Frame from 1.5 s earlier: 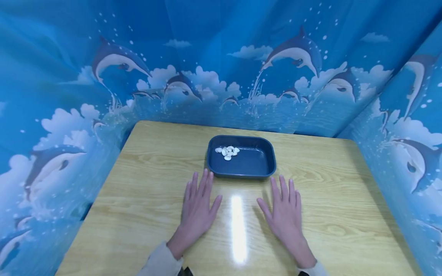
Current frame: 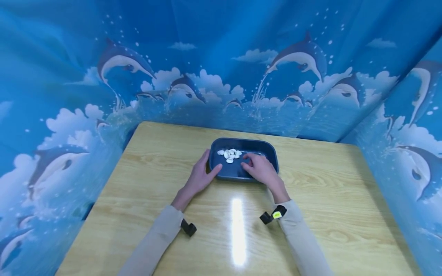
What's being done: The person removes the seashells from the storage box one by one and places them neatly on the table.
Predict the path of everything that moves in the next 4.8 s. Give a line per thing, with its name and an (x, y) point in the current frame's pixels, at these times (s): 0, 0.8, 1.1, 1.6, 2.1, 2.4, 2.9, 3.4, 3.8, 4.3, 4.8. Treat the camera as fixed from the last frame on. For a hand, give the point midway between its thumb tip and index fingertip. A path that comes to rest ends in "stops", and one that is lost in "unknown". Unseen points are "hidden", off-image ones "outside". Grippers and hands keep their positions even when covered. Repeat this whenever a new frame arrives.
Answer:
small white seashell: (230, 160) (229, 161) (227, 165) (226, 169) (226, 166) (226, 166) (228, 163) (229, 166) stops
right hand: (241, 162) (229, 162) (228, 164) (225, 170) (227, 167) (227, 167) (227, 164) (228, 167) stops

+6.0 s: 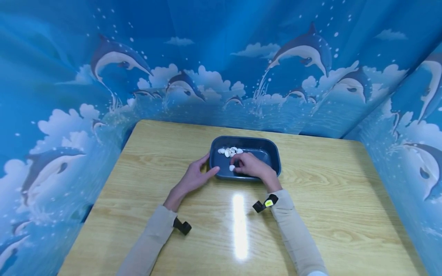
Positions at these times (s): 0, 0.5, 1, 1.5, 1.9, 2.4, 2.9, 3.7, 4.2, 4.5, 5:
small white seashell: (232, 168) (232, 167) (231, 168) (231, 168) (233, 166) (234, 166) (230, 179) (219, 202) (221, 195) stops
right hand: (231, 168) (231, 167) (231, 166) (231, 168) (233, 166) (235, 167) (231, 180) (219, 204) (221, 197) (220, 196) (226, 189)

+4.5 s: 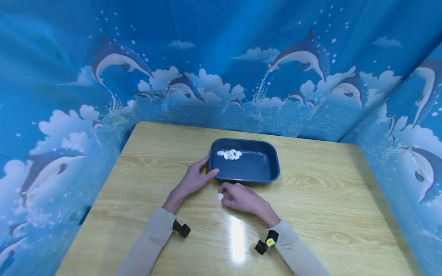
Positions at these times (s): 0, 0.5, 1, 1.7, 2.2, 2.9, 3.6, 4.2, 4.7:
white seashell: (220, 153) (220, 153) (220, 153) (220, 154) (219, 161) (220, 162) (222, 166) (224, 167) (227, 168)
right hand: (220, 197) (226, 191) (231, 163) (220, 156) (219, 161) (221, 162) (222, 166) (224, 168) (227, 169)

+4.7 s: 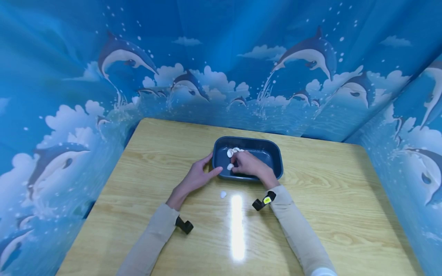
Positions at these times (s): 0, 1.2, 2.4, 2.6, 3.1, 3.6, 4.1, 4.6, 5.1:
white seashell: (230, 166) (233, 169) (236, 171) (236, 175) (236, 181) (237, 185) (235, 202) (233, 198) (233, 194)
right hand: (230, 168) (233, 170) (237, 172) (237, 176) (238, 182) (238, 187) (235, 204) (234, 199) (232, 195)

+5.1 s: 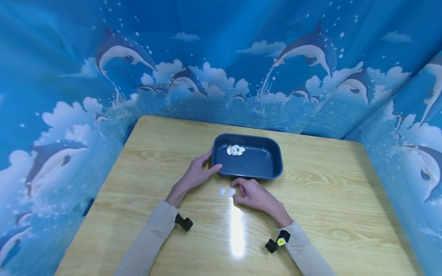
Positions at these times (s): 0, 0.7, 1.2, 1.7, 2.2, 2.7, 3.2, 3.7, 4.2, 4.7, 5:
right hand: (231, 192) (231, 192) (239, 176) (239, 156) (236, 156) (235, 159) stops

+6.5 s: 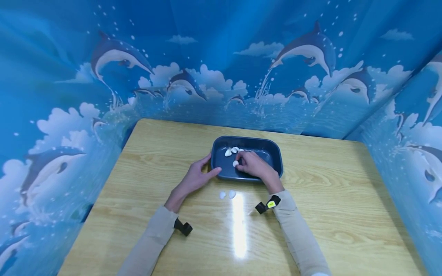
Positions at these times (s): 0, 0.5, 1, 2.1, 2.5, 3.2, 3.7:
white seashell: (235, 163) (235, 163) (236, 164) (240, 164) (242, 164) (244, 178) (241, 192)
right hand: (235, 164) (235, 164) (235, 166) (239, 165) (242, 165) (245, 179) (243, 194)

